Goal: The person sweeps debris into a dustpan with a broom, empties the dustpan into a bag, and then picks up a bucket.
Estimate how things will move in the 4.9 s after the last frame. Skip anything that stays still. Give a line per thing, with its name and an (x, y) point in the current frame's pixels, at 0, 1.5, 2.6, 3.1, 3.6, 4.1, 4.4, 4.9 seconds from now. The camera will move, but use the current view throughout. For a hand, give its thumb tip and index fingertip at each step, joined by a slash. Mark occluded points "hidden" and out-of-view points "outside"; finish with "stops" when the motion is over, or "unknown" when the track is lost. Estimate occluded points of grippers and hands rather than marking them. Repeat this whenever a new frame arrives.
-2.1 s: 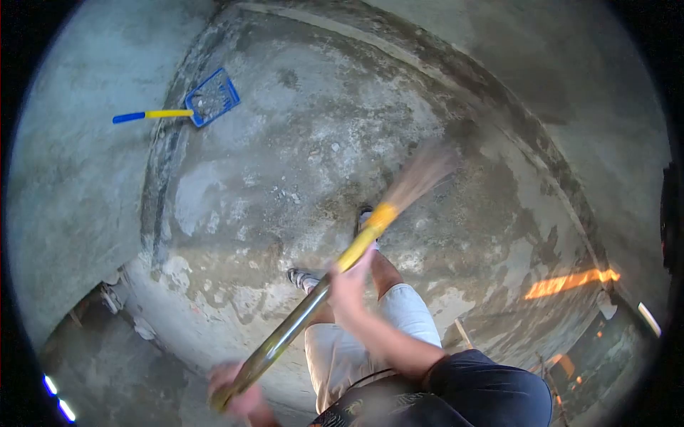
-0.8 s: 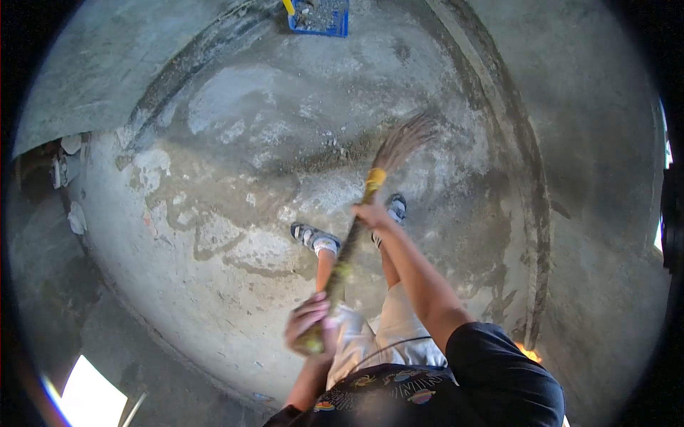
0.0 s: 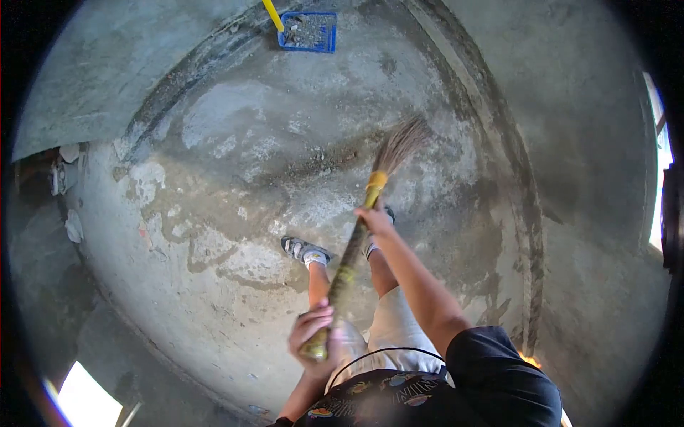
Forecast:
stick broom with bamboo handle: (375, 185) (422, 324) (363, 128) (351, 139) (349, 91) (461, 51) (441, 21) (490, 126)
right hand: (355, 211)/(381, 193) (453, 157)/(447, 159) (345, 159)/(378, 139) (353, 174)/(358, 175) (352, 125)/(360, 109) (468, 64)/(462, 39) (447, 32)/(444, 17) (493, 139)/(494, 118)

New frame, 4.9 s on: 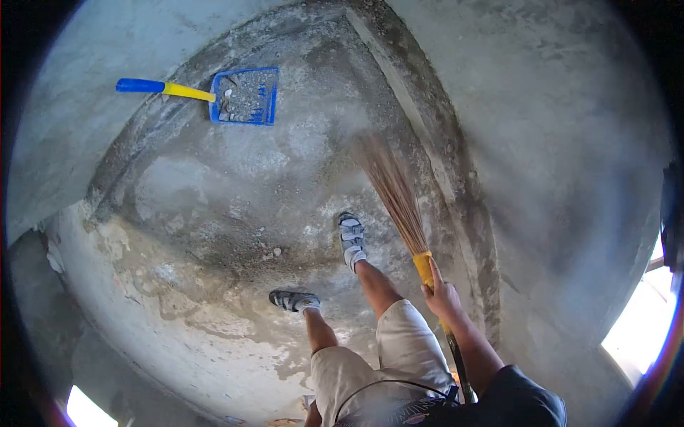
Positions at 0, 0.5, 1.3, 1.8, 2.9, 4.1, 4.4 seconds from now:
stick broom with bamboo handle: (426, 269) (433, 294) (394, 319) (395, 328) (357, 352) (297, 358) (248, 364)
blue dustpan with yellow and blue handle: (245, 97) (245, 97) (245, 97) (241, 95) (189, 295) (198, 288) (198, 289)
left hand: (310, 361)/(312, 360) (279, 386)/(280, 386) (131, 120)/(111, 115) (131, 88)/(138, 94) (138, 359)/(142, 355) (163, 350)/(160, 350) (166, 351)/(164, 350)
right hand: (425, 287)/(435, 258) (434, 315)/(449, 286) (385, 339)/(390, 339) (386, 352)/(393, 350) (349, 365)/(366, 349) (287, 371)/(302, 359) (251, 378)/(257, 364)

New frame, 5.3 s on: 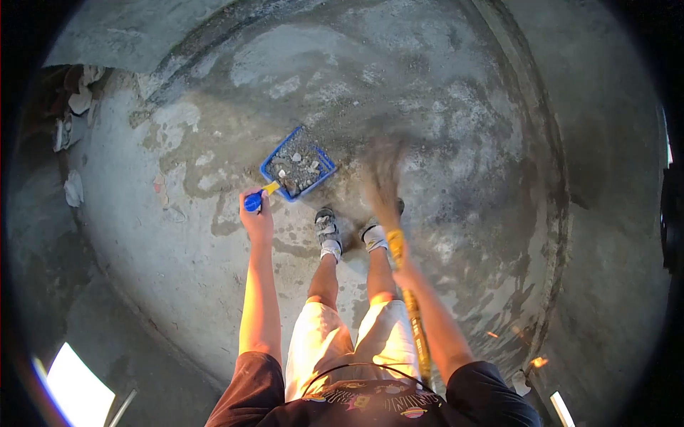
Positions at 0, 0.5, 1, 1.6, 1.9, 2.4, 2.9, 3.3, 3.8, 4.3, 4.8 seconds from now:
stick broom with bamboo handle: (398, 247) (424, 246) (383, 214) (474, 233) (413, 236) (390, 264) (405, 186) (382, 263) (395, 164) (388, 256) (368, 197)
blue dustpan with yellow and blue handle: (297, 164) (289, 165) (282, 182) (275, 181) (280, 178) (272, 182) (278, 181) (266, 187) (263, 193) (263, 193) (254, 217)
left hand: (265, 194)/(260, 193) (243, 210)/(244, 213) (264, 208)/(265, 216) (241, 220)/(242, 225) (255, 215)/(252, 220) (242, 217)/(243, 223) (260, 205)/(258, 212) (243, 218)/(245, 225) (246, 224)/(248, 231) (229, 257)/(230, 260) (237, 253)/(239, 259)
right hand: (400, 271)/(412, 242) (426, 275)/(440, 237) (393, 236)/(394, 204) (462, 257)/(481, 232) (409, 262)/(425, 236) (401, 293)/(407, 252) (414, 212)/(417, 182) (400, 291)/(397, 248) (405, 191)/(405, 159) (402, 284)/(402, 241) (382, 223)/(379, 192)

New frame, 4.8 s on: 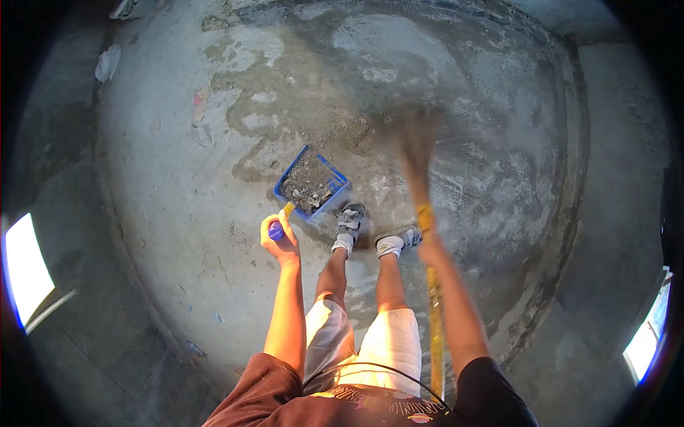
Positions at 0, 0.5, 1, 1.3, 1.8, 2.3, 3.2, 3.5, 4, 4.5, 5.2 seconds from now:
stick broom with bamboo handle: (426, 220) (411, 280) (388, 247) (408, 302) (466, 379) (390, 395) outside outside outside hidden hidden
blue dustpan with yellow and blue handle: (311, 184) (301, 184) (298, 188) (289, 197) (273, 263) (328, 351) outside outside hidden hidden hidden
left hand: (282, 214)/(280, 220) (264, 224)/(262, 227) (274, 229)/(270, 231) (246, 231)/(251, 236) (179, 296)/(189, 301) (134, 344)/(155, 347) outside/(129, 426) outside unknown
right hand: (428, 249)/(437, 220) (419, 309)/(428, 269) (398, 271)/(398, 239) (414, 335)/(423, 297) (451, 395)/(469, 380) (380, 402)/(383, 399) outside outside outside unknown

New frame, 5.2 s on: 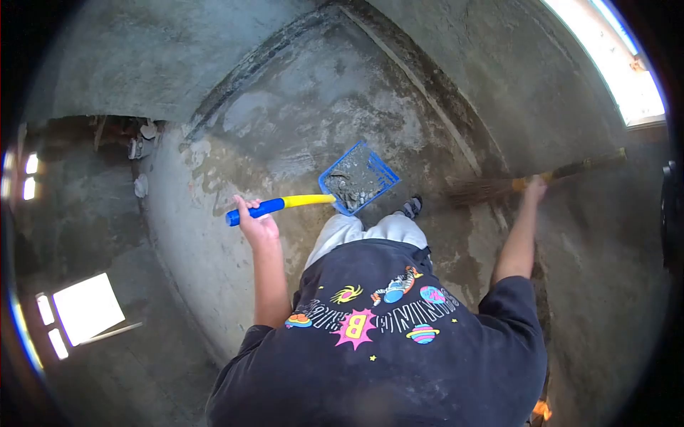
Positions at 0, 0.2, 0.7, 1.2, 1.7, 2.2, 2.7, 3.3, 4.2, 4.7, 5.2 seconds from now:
stick broom with bamboo handle: (526, 184) (504, 185) stops
blue dustpan with yellow and blue handle: (358, 178) (304, 187) (251, 243) (294, 281) (335, 356) (422, 394) (487, 390) outside outside outside outside
left hand: (233, 200)/(245, 208) (197, 204)/(206, 211) (188, 238)/(199, 242) (265, 352)/(251, 342) outside outside (426, 310)/(415, 304) (481, 359)/(474, 356) (531, 422)/(530, 420) (504, 421)/(501, 421) outside
right hand: (536, 174)/(534, 178) (421, 206)/(421, 210) (260, 224)/(273, 209) (314, 267)/(317, 273) (374, 359)/(372, 360) (448, 418)/(443, 415) outside outside outside outside outside

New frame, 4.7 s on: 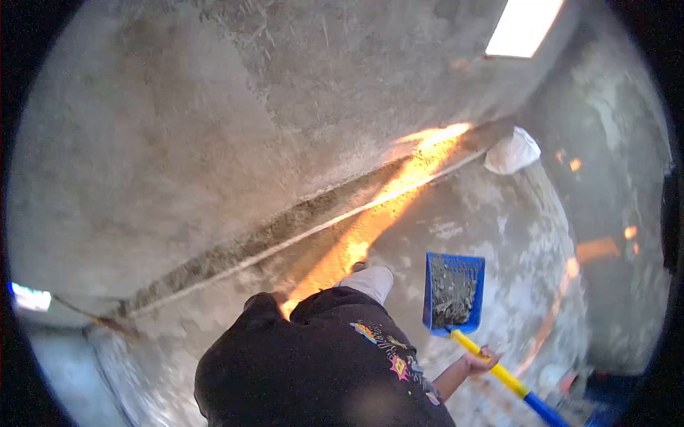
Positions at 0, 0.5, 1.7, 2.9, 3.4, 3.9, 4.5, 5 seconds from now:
blue dustpan with yellow and blue handle: (454, 292) (537, 257) (561, 125) (563, 128) (563, 133) (559, 131) stops
white woven sack: (512, 152) (512, 152) (512, 152) (532, 161) stops
left hand: (295, 273)/(299, 276) (426, 216)/(418, 216) (508, 169)/(508, 175) (547, 155)/(546, 157) stops
right hand: (504, 354)/(492, 358) (571, 307)/(565, 309) (591, 127)/(590, 132) (578, 128)/(578, 130) (574, 131)/(574, 132) (569, 133)/(570, 133) stops

